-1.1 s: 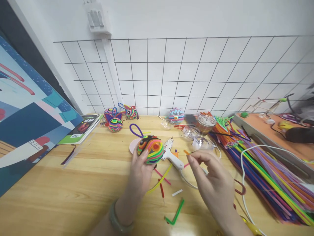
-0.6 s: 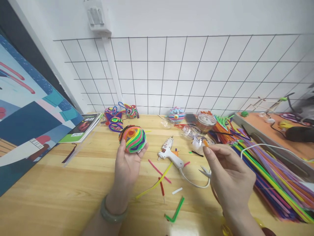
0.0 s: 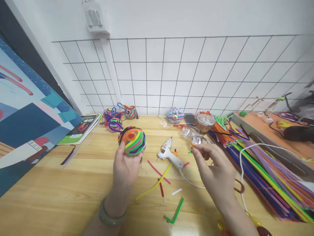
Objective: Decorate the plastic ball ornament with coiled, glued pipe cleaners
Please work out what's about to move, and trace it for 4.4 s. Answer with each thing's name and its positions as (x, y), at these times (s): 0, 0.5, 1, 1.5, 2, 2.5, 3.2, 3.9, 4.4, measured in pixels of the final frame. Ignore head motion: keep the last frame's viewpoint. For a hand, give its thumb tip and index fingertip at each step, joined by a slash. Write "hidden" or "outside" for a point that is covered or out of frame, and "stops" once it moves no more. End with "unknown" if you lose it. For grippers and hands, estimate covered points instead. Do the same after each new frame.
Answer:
rainbow pipe-cleaner ball ornament with purple loop: (133, 142) (138, 143) (138, 143) (135, 143) (123, 140) (160, 155) (167, 158) (164, 159) (165, 161)
short orange pipe cleaner piece: (192, 144) hidden hidden hidden (178, 155) (174, 165) (173, 166) (168, 167) (169, 166)
white hot glue gun: (169, 154) (167, 154) (158, 156) (169, 143) stops
left hand: (123, 140)/(128, 134) (128, 141)/(132, 136) (129, 141)/(133, 136) (127, 141)/(132, 136) (112, 139)/(117, 134) (161, 156)/(157, 145) (170, 163)/(158, 149) (167, 161)/(158, 149) (168, 163)/(163, 157)
right hand: (194, 150)/(193, 151) (177, 164)/(180, 169) (169, 166)/(172, 167) (189, 165)/(188, 170) (181, 159)/(176, 157) (178, 172)/(171, 166) (177, 172)/(173, 168) (174, 176)/(165, 170) (180, 173)/(168, 167)

